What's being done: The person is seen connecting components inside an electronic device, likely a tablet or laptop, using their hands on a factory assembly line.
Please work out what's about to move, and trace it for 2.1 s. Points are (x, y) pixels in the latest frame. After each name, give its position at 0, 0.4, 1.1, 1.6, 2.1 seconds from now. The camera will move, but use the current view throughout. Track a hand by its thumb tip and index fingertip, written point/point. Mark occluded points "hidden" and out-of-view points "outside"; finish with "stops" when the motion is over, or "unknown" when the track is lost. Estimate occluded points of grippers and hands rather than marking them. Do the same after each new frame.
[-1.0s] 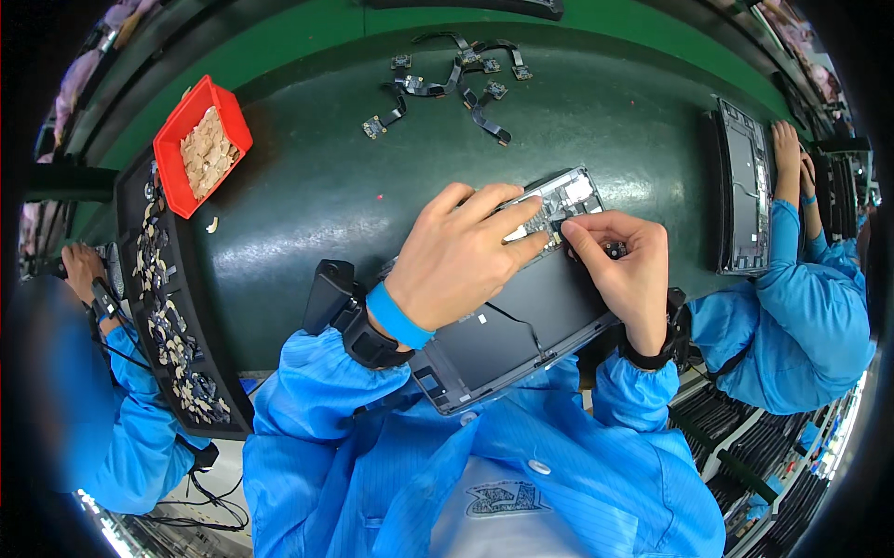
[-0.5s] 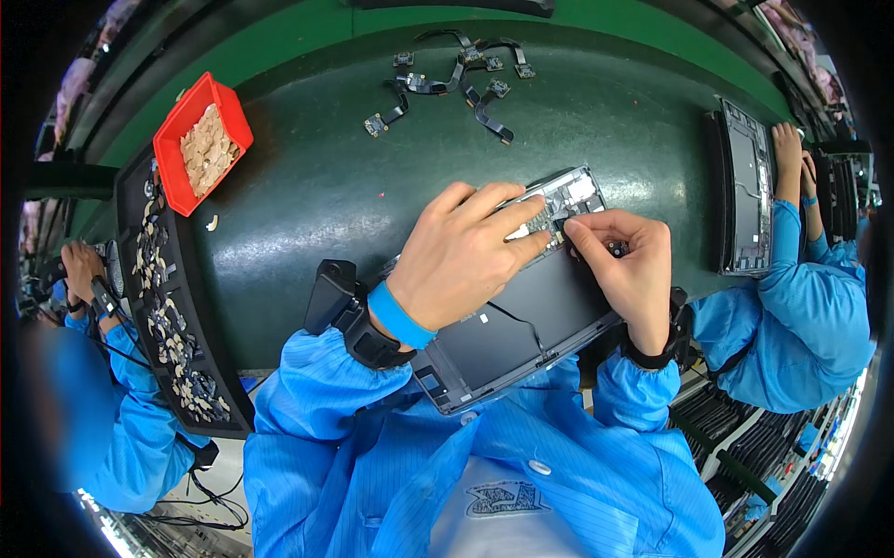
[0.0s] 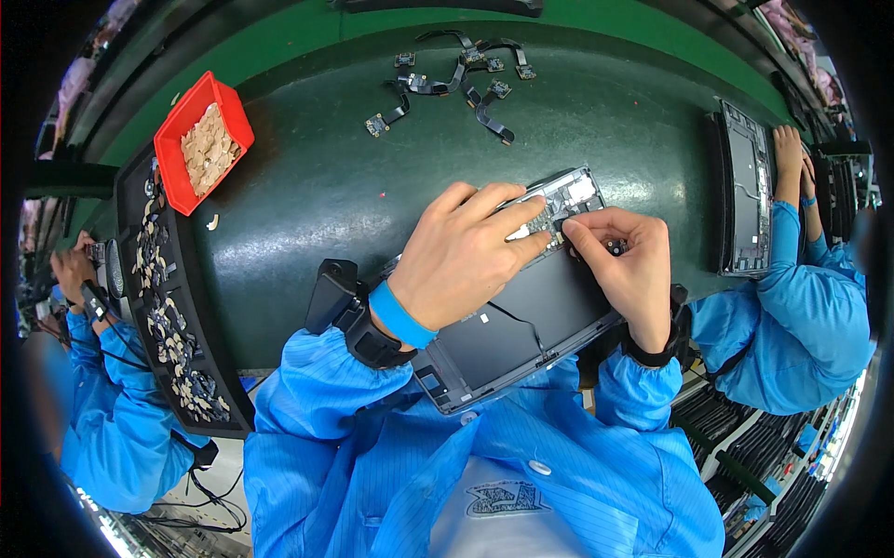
left hand: (496, 254)/(542, 236) (497, 253)/(544, 235) (513, 244)/(547, 229) (518, 246)/(556, 225) (583, 264)/(598, 245)
right hand: (573, 225)/(573, 227) (572, 228)/(570, 227) (573, 224)/(572, 224) (618, 220)/(617, 210) (646, 214)/(638, 195)

